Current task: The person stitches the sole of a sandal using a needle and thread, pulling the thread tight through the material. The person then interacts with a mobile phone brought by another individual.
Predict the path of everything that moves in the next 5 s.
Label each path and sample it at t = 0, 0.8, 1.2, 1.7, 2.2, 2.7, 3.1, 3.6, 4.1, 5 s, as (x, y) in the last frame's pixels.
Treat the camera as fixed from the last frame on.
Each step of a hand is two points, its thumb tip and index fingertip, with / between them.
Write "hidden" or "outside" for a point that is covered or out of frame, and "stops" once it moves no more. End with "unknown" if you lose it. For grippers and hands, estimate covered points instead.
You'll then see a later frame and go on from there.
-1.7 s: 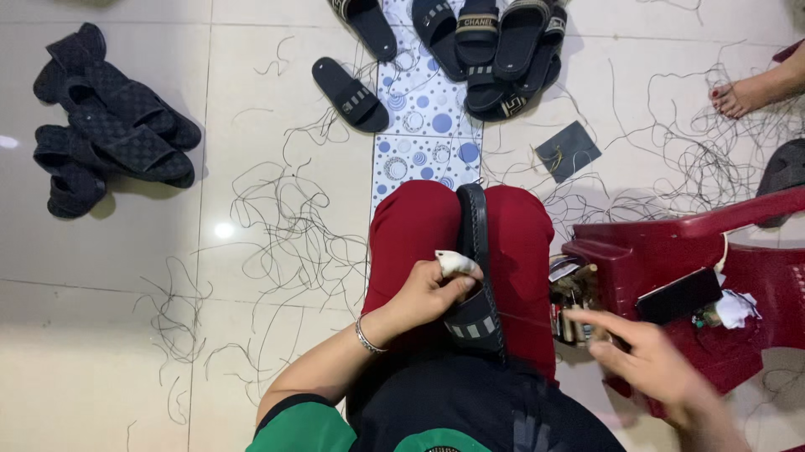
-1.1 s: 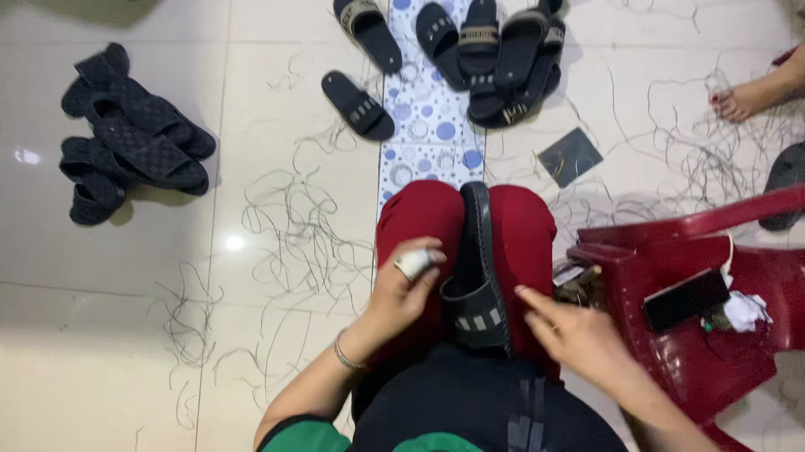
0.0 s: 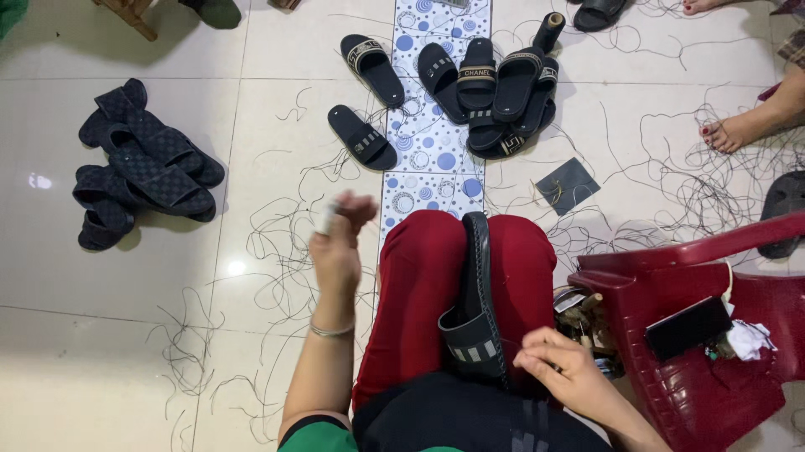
wooden-handled stitching awl: (548, 362) (535, 339) (531, 336) (531, 333) stops
left hand: (337, 215)/(351, 195) (325, 225)/(337, 234) (331, 231)/(343, 239) (356, 242)/(367, 251) stops
right hand: (523, 361)/(513, 362) (525, 314)/(522, 336) (519, 310)/(518, 334) (518, 307)/(520, 329) (515, 303)/(521, 327) stops

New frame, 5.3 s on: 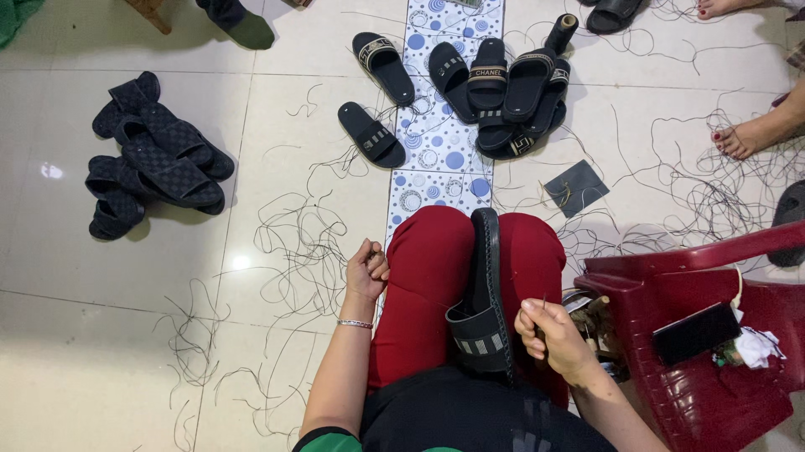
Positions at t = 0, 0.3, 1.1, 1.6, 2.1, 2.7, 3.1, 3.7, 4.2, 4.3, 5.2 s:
left hand: (368, 238)/(378, 248) (368, 238)/(378, 248) (368, 238)/(379, 247) (368, 238)/(378, 248) (361, 238)/(372, 249) (346, 267)/(341, 261) (488, 265)/(493, 251) stops

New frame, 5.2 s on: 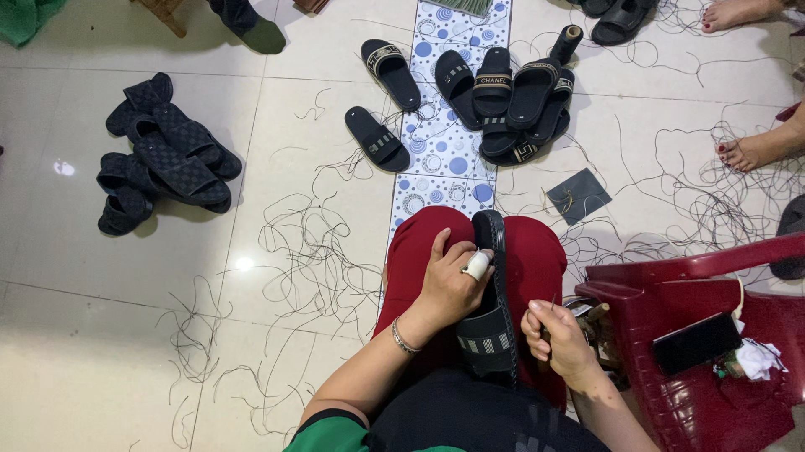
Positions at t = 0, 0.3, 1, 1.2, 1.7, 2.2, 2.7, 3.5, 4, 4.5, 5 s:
wooden-handled stitching awl: (545, 330) (544, 331) (546, 330) (547, 335) (548, 336) (550, 337) (526, 333) (550, 347) (565, 356) stops
thin dark stitching thread: hidden hidden hidden hidden hidden (435, 299) (472, 312) (537, 336) (528, 335) hidden hidden
left hand: (491, 266)/(490, 254) (490, 265)/(490, 253) (492, 266)/(492, 253) (491, 270)/(492, 261) (503, 361)/(496, 309) (511, 355)/(511, 314) (438, 320)/(438, 317) (489, 315)/(489, 304) (480, 309)/(488, 287) (482, 310)/(488, 291) (483, 311)/(490, 294)
right hand: (530, 304)/(537, 327) (530, 304)/(538, 327) (531, 304)/(537, 325) (536, 306)/(536, 330) (579, 349)/(561, 315) (556, 351)/(516, 322) (519, 338)/(522, 328) unknown

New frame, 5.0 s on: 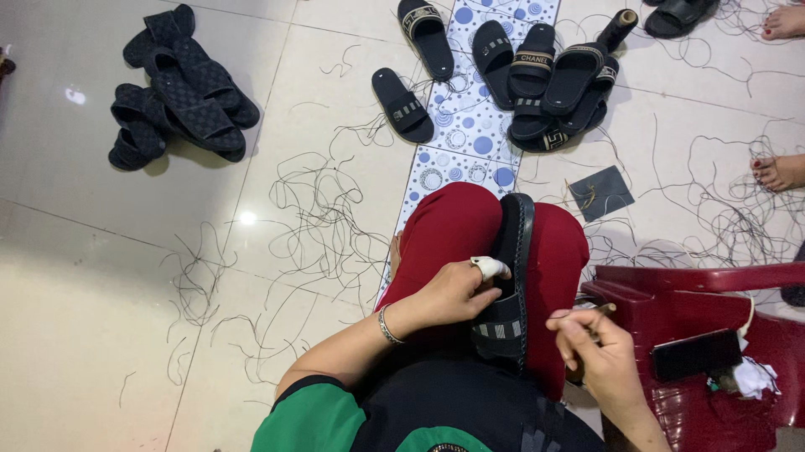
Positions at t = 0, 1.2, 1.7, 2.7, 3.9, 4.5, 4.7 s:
wooden-handled stitching awl: (579, 352) (568, 340) (578, 335) (579, 342) (578, 342) hidden hidden
thin dark stitching thread: hidden hidden hidden hidden (547, 328) (545, 312) (551, 337)
left hand: (498, 293)/(507, 277) (494, 292)/(507, 278) (491, 290)/(507, 278) (485, 274)/(494, 260) (484, 288)/(493, 279) (434, 256)/(433, 246) (360, 210)/(367, 203)
right hand: (566, 321)/(558, 330) (536, 337)/(546, 313) (553, 326)/(553, 323) (548, 351)/(552, 323) (554, 331)/(548, 341) (585, 317)/(579, 312) (787, 355)/(787, 341)

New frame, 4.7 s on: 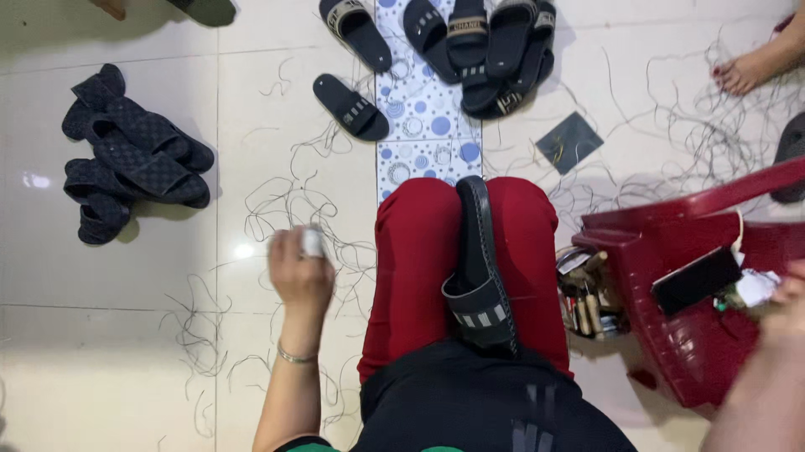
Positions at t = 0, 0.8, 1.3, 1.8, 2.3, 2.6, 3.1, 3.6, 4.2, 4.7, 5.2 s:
black slide sandal with grey striped strap: (479, 269) (479, 269) (479, 269) (489, 253) (487, 251) (484, 250) (467, 232) (481, 270) (487, 272) (481, 269) (481, 269)
wooden-handled stitching awl: hidden hidden (613, 293) (543, 309) (538, 307) (546, 302) hidden hidden (550, 309) (621, 320) (574, 322)
thin dark stitching thread: (541, 314) (548, 320) (552, 324) (429, 279) (425, 276) (419, 274) hidden hidden (527, 307) hidden hidden
left hand: (318, 239)/(324, 230) (375, 253)/(397, 284) (353, 259)/(342, 247) (507, 342)/(492, 275) (510, 335)/(496, 273) (511, 330)/(498, 277) (504, 315)/(487, 267) (454, 308)/(452, 302) (489, 307)/(495, 294) (433, 251)/(439, 233) (465, 296)/(466, 286)
right hand: (780, 270)/(777, 255) (526, 303)/(507, 329) (605, 266)/(619, 237) (553, 318)/(528, 299) (551, 316)/(515, 296) (566, 315)/(519, 294) (488, 322)/(496, 284) (523, 304)/(518, 285) (582, 322)/(551, 299) (591, 329)/(585, 334) (550, 329)/(549, 303)

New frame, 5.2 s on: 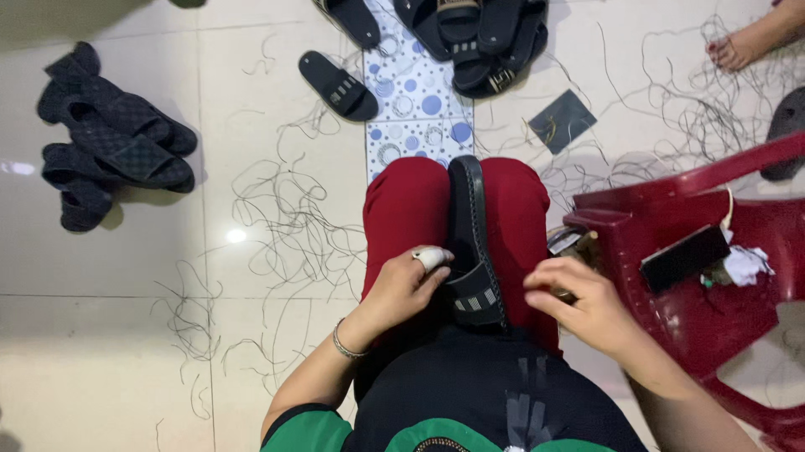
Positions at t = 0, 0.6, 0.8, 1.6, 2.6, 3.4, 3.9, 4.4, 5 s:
wooden-handled stitching awl: (558, 293) (555, 284) hidden hidden (537, 278) (501, 274) (521, 295) (536, 289) (556, 282)
thin dark stitching thread: hidden hidden hidden (360, 191) hidden (482, 266) (519, 268) (553, 271) (487, 258)
left hand: (450, 269)/(451, 259) (445, 264)/(448, 250) (433, 277)/(433, 257) (317, 177)/(356, 179) (462, 302)/(446, 302) (469, 272)/(477, 259) (433, 239)/(428, 215) (313, 192)/(313, 189) (422, 257)/(441, 290)
right hand: (534, 299)/(534, 275) (527, 288)/(522, 298) (526, 304)/(519, 303) (522, 295)/(515, 275) (538, 292)/(506, 270) (515, 288)/(509, 265) (526, 283)/(523, 279) (749, 248)/(749, 240) (525, 276)/(519, 289)

